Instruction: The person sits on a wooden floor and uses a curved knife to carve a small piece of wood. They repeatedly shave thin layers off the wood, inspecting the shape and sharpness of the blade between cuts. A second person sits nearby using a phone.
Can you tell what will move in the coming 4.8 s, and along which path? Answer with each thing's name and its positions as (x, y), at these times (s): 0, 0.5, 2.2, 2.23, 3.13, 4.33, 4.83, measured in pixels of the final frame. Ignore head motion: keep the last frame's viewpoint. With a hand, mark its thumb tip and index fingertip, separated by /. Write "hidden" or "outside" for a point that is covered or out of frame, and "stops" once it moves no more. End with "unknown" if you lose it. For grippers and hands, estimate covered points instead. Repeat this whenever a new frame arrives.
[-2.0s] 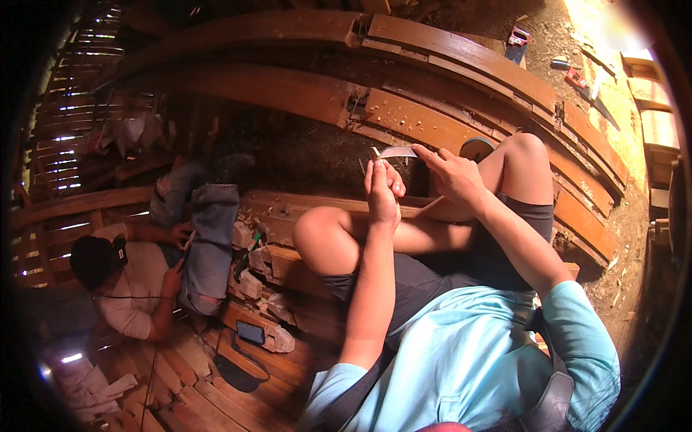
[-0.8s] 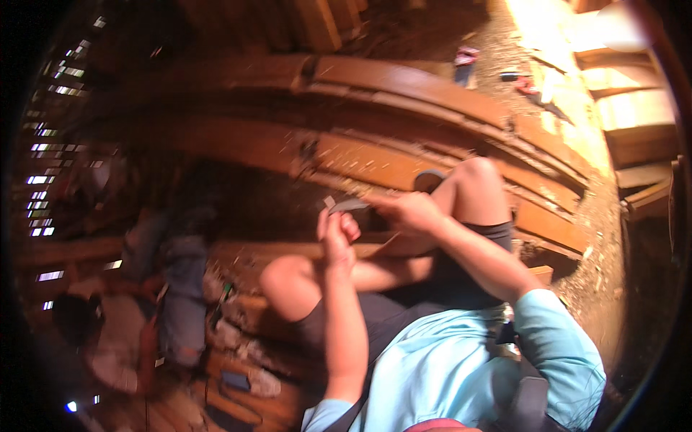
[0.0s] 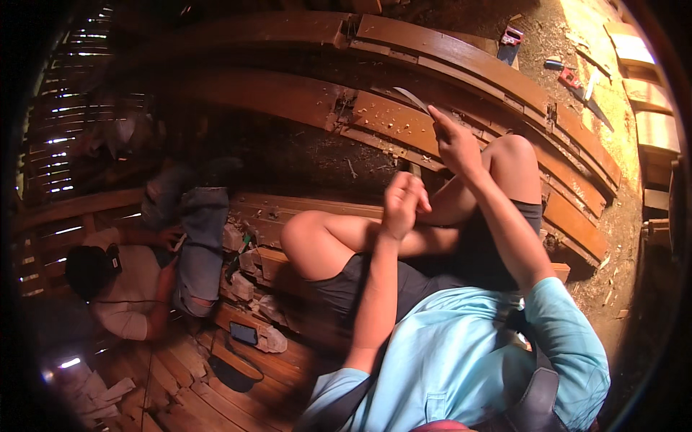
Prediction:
curved carving knife: (422, 106) (391, 170) (393, 167) (394, 168) (396, 166) (402, 154) (397, 165)
left hand: (395, 174)/(400, 182) (360, 169)/(367, 178) (372, 173)/(376, 173) (372, 173)/(376, 173) (379, 173)/(386, 177) (354, 169)/(364, 177) (364, 171)/(369, 186)
right hand: (437, 141)/(429, 119) (420, 179)/(402, 163) (420, 178)/(403, 162) (421, 179)/(404, 163) (423, 176)/(407, 161) (425, 169)/(410, 149) (422, 176)/(405, 158)

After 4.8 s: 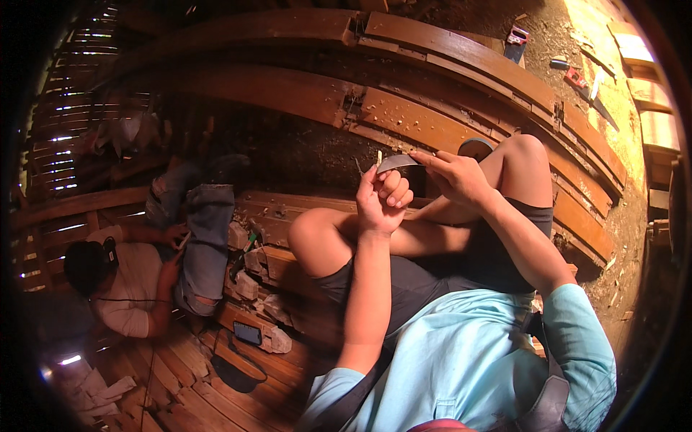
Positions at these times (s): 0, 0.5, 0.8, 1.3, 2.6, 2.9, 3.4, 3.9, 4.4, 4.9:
left hand: (373, 165)/(379, 180) (375, 158)/(381, 167) (375, 155)/(381, 165) (373, 164)/(380, 174) (371, 160)/(380, 168) (372, 160)/(380, 168) (372, 159)/(381, 168) (373, 159)/(381, 168) (373, 161)/(380, 168) (385, 159)/(391, 167)

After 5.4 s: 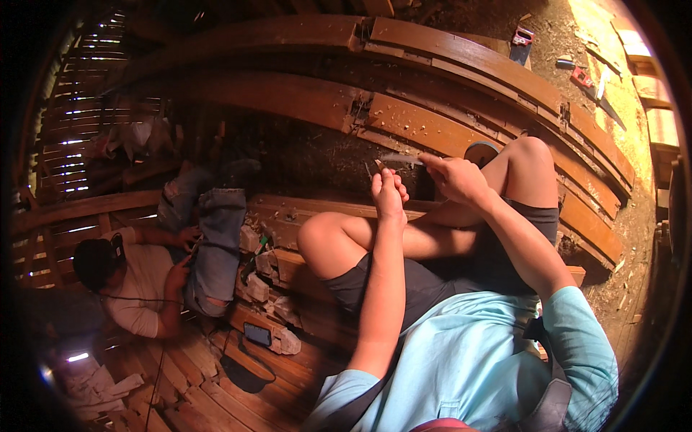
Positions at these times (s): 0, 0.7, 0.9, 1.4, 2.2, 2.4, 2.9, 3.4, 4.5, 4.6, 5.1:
curved carving knife: (411, 159) (414, 161) (406, 169) (430, 133) (427, 139) (431, 135) (444, 127) (423, 138) (417, 138) (416, 135) (412, 140)
small pale wooden peg: (379, 165) (383, 166) (385, 166) (390, 166) (422, 175) (428, 168) (406, 129) stops
left hand: (385, 167)/(392, 172) (389, 170)/(394, 175) (392, 171)/(396, 175) (393, 169)/(398, 180) (424, 179)/(420, 173) (421, 167)/(420, 161) (402, 128)/(402, 128) (392, 132)/(393, 131) (398, 138)/(400, 135) stops
right hand: (431, 171)/(422, 159) (434, 169)/(425, 156) (430, 176)/(419, 164) (441, 142)/(438, 139) (427, 163)/(431, 166) (431, 159)/(432, 161) (441, 149)/(442, 151) (432, 164)/(431, 145) (435, 161)/(439, 152) (434, 160)/(438, 151) (434, 166)/(440, 159)

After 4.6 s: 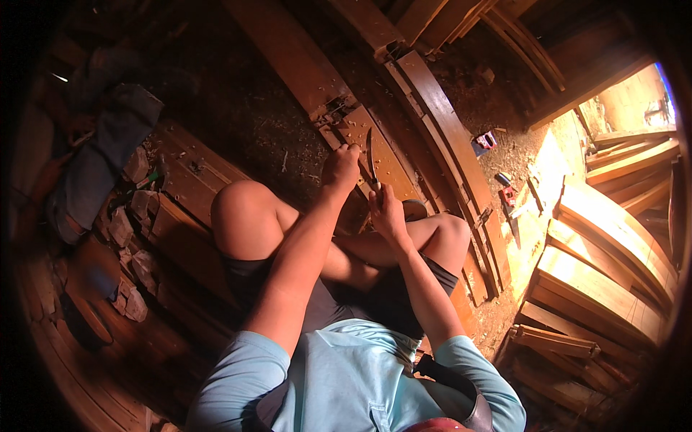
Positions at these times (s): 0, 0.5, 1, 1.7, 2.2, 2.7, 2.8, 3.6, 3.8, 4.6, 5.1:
curved carving knife: (370, 163) (362, 165) (363, 166) (364, 171) (363, 168) (363, 167) (368, 161) (364, 167) (396, 164) (386, 167) (374, 168)
right hand: (372, 194)/(378, 188) (368, 198)/(375, 195) (369, 198)/(376, 195) (373, 198)/(380, 189) (372, 198)/(380, 195) (371, 197)/(378, 191) (373, 194)/(380, 189) (372, 197)/(380, 191) (384, 190)/(394, 177) (380, 188)/(388, 178) (374, 188)/(383, 180)

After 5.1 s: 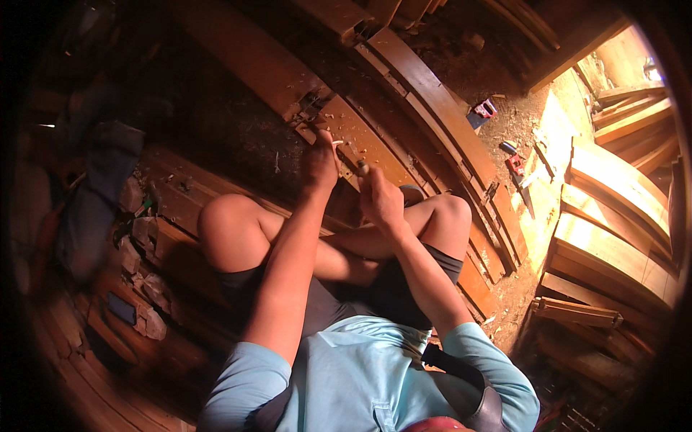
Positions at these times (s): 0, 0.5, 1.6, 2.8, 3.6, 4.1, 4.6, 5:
right hand: (361, 179)/(369, 169) (360, 184)/(369, 176) (357, 185)/(368, 183) (357, 185)/(367, 182) (359, 192)/(370, 188) (356, 187)/(367, 184) (359, 181)/(370, 179) (357, 183)/(368, 178)

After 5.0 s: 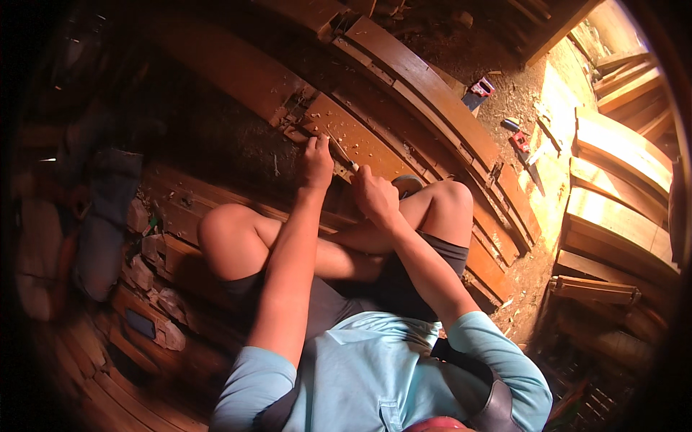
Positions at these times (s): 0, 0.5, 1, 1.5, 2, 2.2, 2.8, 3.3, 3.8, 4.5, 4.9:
curved carving knife: (343, 152) (346, 152) (339, 150) (387, 133) (354, 155) (345, 159) (322, 182) (312, 194) (321, 195) (348, 173) (320, 203)
small pale wooden peg: hidden hidden hidden (314, 161) (332, 196) (334, 206) (316, 195) (304, 184) (317, 185) (302, 192) (298, 193)
left hand: (326, 146)/(325, 140) (325, 141)/(325, 141) (322, 143)/(319, 144) (302, 167)/(304, 162) (322, 194)/(323, 193) (330, 203)/(332, 204) (311, 196)/(319, 205) (297, 189)/(302, 205) (304, 190)/(308, 208) (298, 200)/(304, 217) (288, 196)/(297, 216)
right hand: (356, 180)/(367, 174) (354, 172)/(366, 168) (353, 179)/(364, 175) (376, 159)/(382, 160) (350, 196)/(356, 198) (346, 202)/(353, 200) (346, 212)/(358, 202) (334, 215)/(351, 209) (339, 215)/(348, 205) (362, 195)/(368, 192) (337, 211)/(348, 209)

